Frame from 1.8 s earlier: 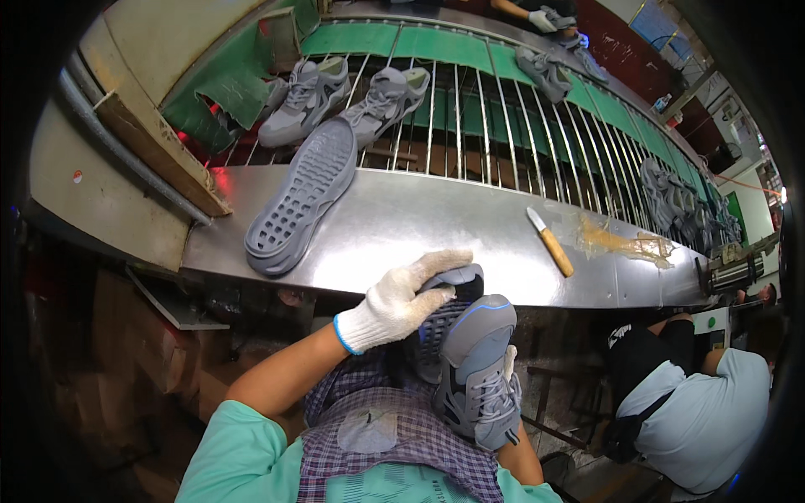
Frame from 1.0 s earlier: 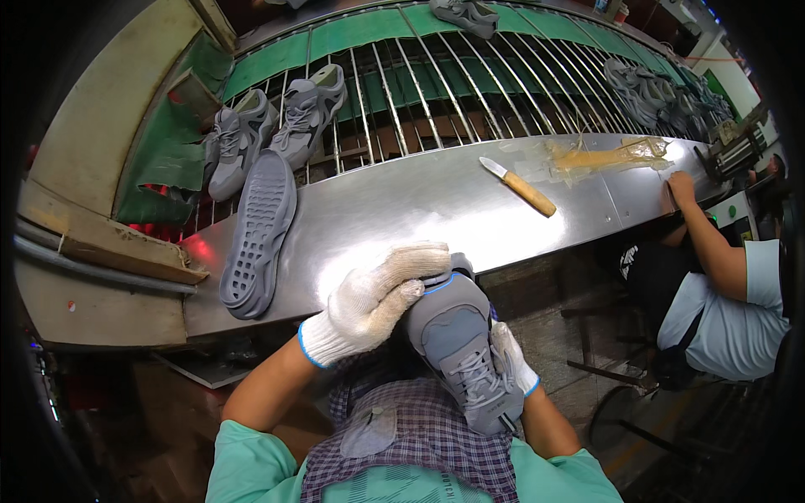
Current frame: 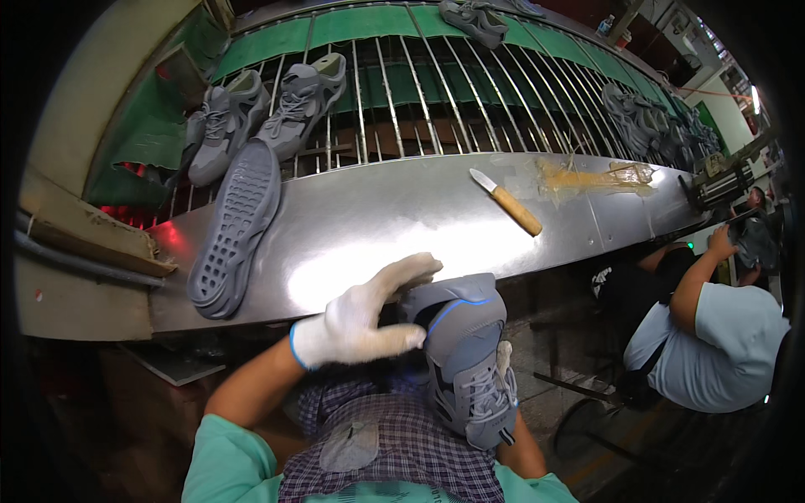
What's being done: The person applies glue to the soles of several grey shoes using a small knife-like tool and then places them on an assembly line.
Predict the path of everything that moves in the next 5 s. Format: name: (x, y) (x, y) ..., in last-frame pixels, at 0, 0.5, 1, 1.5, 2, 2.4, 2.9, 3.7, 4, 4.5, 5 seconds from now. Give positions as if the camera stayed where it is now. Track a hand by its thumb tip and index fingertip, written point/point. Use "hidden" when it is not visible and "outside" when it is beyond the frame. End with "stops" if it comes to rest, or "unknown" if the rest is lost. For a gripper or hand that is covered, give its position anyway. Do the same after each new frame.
grey laced shoe upper: (470, 365) (504, 358) (501, 367) (504, 370) (498, 352) (458, 366) (457, 346) (436, 349) (437, 353) (434, 352) (432, 361)
grey rubber sole: (434, 297) (455, 300) (455, 324) (449, 340) (451, 318) (395, 347) (512, 301) (507, 347) (506, 341) (502, 347) (494, 335)
left hand: (420, 345)/(423, 260) (444, 332)/(455, 285) (448, 357)/(459, 302) (455, 361)/(464, 302) (429, 349)/(436, 305) (485, 266)/(503, 244) (439, 255)/(433, 219) (445, 308)/(429, 238) (448, 295)/(431, 232) (443, 288)/(434, 242) (467, 256)/(450, 255)
right hand: (492, 323)/(462, 297) (538, 356)/(510, 328) (539, 374)/(513, 347) (539, 377)/(514, 353) (522, 354)/(495, 332) (493, 343)/(465, 326) (491, 380)/(498, 325) (464, 281)/(461, 226) (449, 252)/(435, 210) (451, 263)/(438, 216) (486, 345)/(492, 275)

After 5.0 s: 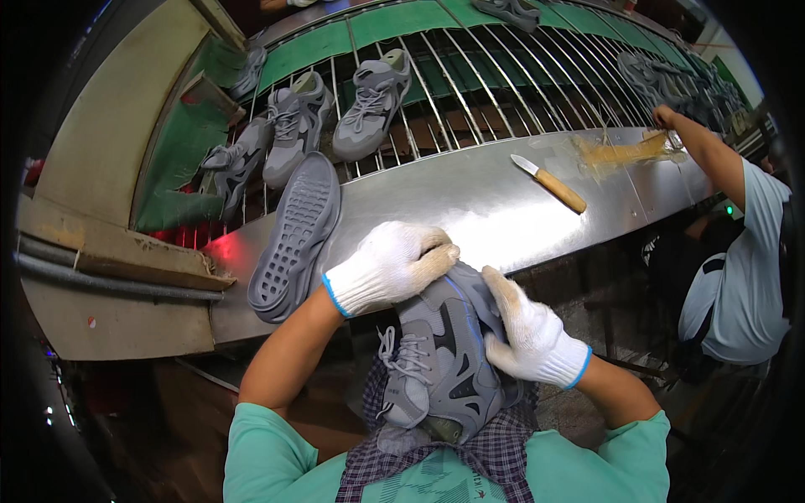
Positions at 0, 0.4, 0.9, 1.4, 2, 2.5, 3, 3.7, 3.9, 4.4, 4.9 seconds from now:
grey laced shoe upper: (434, 356) (432, 353) (437, 359) (444, 352) (426, 368) (436, 371) (437, 320) (425, 349) (433, 347) (475, 316) (485, 312)
grey rubber sole: (493, 327) (505, 356) (487, 334) (512, 341) (490, 364) (514, 391) (475, 301) (499, 352) (502, 363) (506, 386) (516, 361)
left hand: (454, 254)/(444, 253) (449, 245)/(432, 246) (448, 238)/(437, 240) (386, 226)/(410, 203) (367, 256)/(381, 226) (372, 255)/(401, 214) (424, 344)/(413, 280) (410, 342)/(403, 302) (403, 305)/(402, 292) (490, 414)/(476, 372) (497, 401)/(480, 349)
right hand: (490, 337)/(488, 268) (478, 307)/(468, 244) (496, 357)/(473, 309) (463, 254)/(445, 232) (469, 320)/(461, 277) (431, 357)/(439, 212) (558, 309)/(498, 287) (534, 330)/(519, 341) (540, 366)/(534, 375) (508, 402)/(513, 352) (514, 403)/(529, 333)

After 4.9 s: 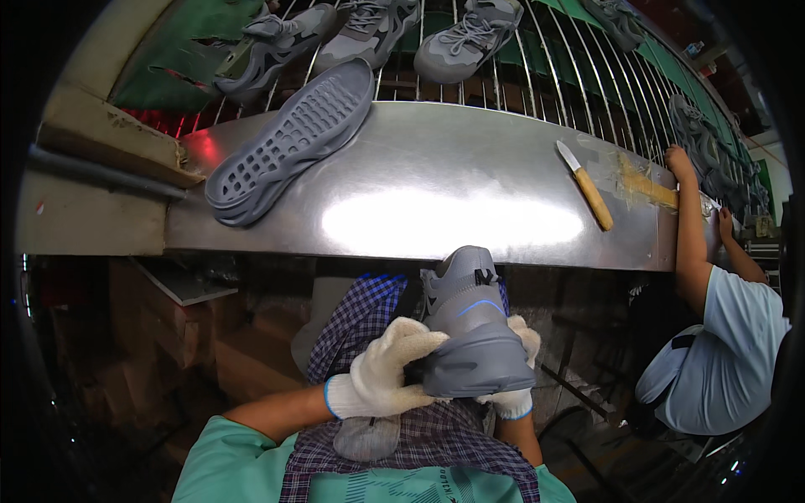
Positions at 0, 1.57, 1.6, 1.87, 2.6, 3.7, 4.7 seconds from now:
grey laced shoe upper: (463, 296) (577, 132) (575, 103) (554, 83) (426, 53) (538, 183) (417, 217)
grey rubber sole: (478, 362) (664, 136) (652, 110) (609, 102) (494, 67) (591, 137) (480, 197)
left hand: (442, 397)/(445, 336) (562, 217)/(570, 28) (566, 193)/(557, 16) (567, 127)/outside (444, 30)/outside (559, 304)/(620, 244) (465, 337)/(494, 330)
right hand: (459, 405)/(502, 336) (686, 89)/(638, 43) (660, 56)/(621, 25) (589, 4)/(597, 19) (479, 52)/(524, 21) (647, 223)/(669, 173) (520, 262)/(537, 230)

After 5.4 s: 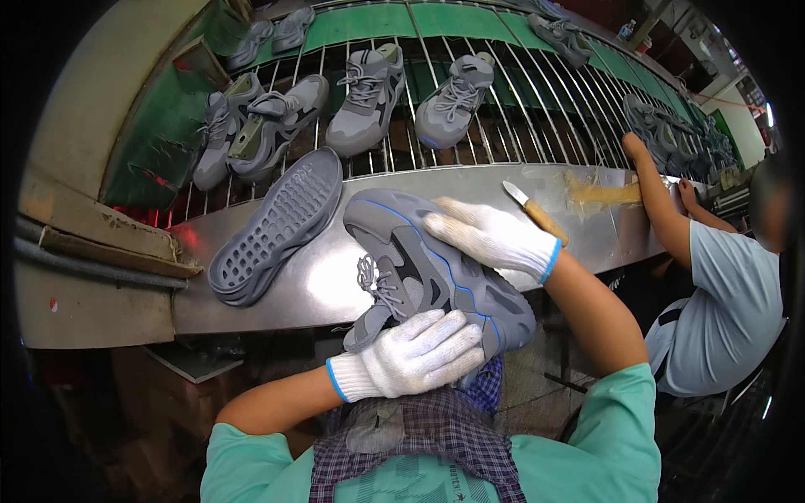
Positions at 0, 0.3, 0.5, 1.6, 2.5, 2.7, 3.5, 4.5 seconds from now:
grey laced shoe upper: (413, 274) (398, 280) (398, 281) (410, 270) (411, 254) (442, 193) (417, 278) (544, 115)
grey rubber sole: (468, 267) (441, 254) (446, 267) (466, 259) (484, 227) (519, 183) (474, 282) (571, 115)
grey laced shoe upper: (454, 101) (454, 101) (454, 101) (454, 101) (454, 101) (454, 101) (454, 101) (483, 112)
left hand: (454, 363)/(475, 352) (450, 365)/(467, 357) (443, 366)/(459, 361) (416, 364)/(440, 348) (404, 334)/(429, 274) (411, 273)/(396, 165) (438, 389)/(464, 374) (341, 282)/(332, 266)
right hand: (432, 225)/(437, 211) (437, 271)/(455, 247) (460, 309)/(470, 261) (467, 315)/(470, 266) (500, 318)/(525, 234) (478, 253)/(548, 171) (510, 340)/(473, 319) (478, 72)/(510, 82)

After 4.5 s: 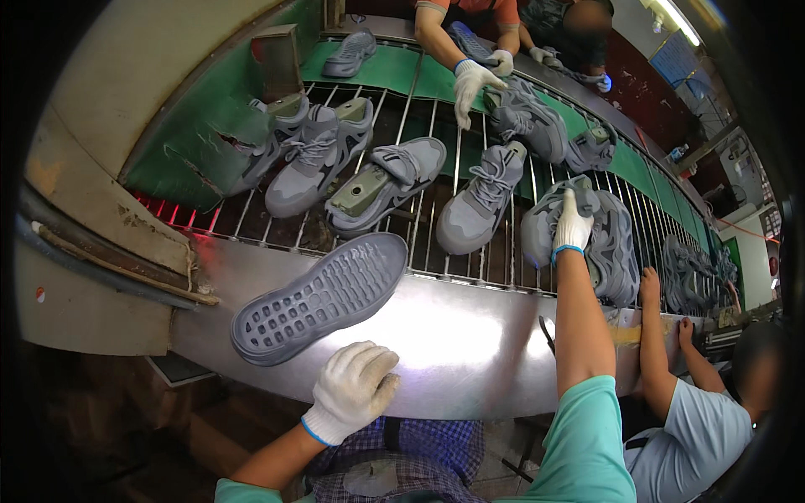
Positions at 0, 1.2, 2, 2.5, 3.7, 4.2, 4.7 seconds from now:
grey laced shoe upper: (551, 224) (482, 457) (494, 475) (496, 473) (450, 471) (447, 481) (446, 481)
grey rubber sole: (320, 298) (320, 298) (329, 292) (346, 361) (464, 419) (472, 419) (470, 418)
left hand: (393, 377)/(389, 360) (478, 481)/(448, 400) (396, 286)/(384, 232) (367, 291)/(361, 271) (452, 443)/(474, 417) (454, 448)/(470, 422) (448, 446)/(464, 424)
right hand: (566, 189)/(584, 203) (588, 407)/(566, 402) (508, 454)/(467, 440) (510, 449)/(474, 440) (472, 447)/(450, 427) (474, 463)/(450, 432) (476, 464)/(456, 430)

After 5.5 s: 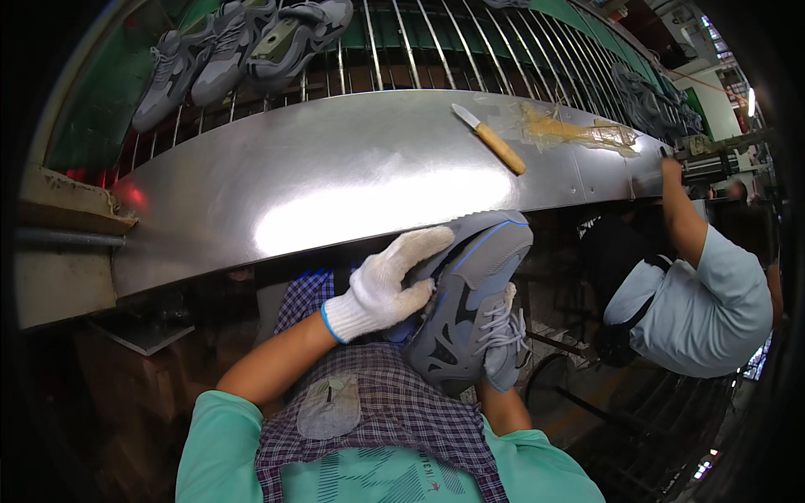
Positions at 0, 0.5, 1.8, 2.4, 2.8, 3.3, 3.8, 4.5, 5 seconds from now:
grey laced shoe upper: hidden hidden (349, 289) (320, 317) (320, 313) (320, 314) (318, 308) (320, 311) (303, 313)
grey rubber sole: (434, 258) (430, 273) (414, 240) (401, 332) (405, 318) (396, 316) (384, 282) (394, 288) (405, 285)
left hand: (424, 289)/(435, 233) (418, 303)/(431, 249) (341, 130)/(368, 140) (327, 271)/(335, 157) (337, 258)/(335, 148) (321, 260)/(342, 196) (320, 262)/(337, 204) (291, 184)/(310, 171) (267, 166)/(293, 120)

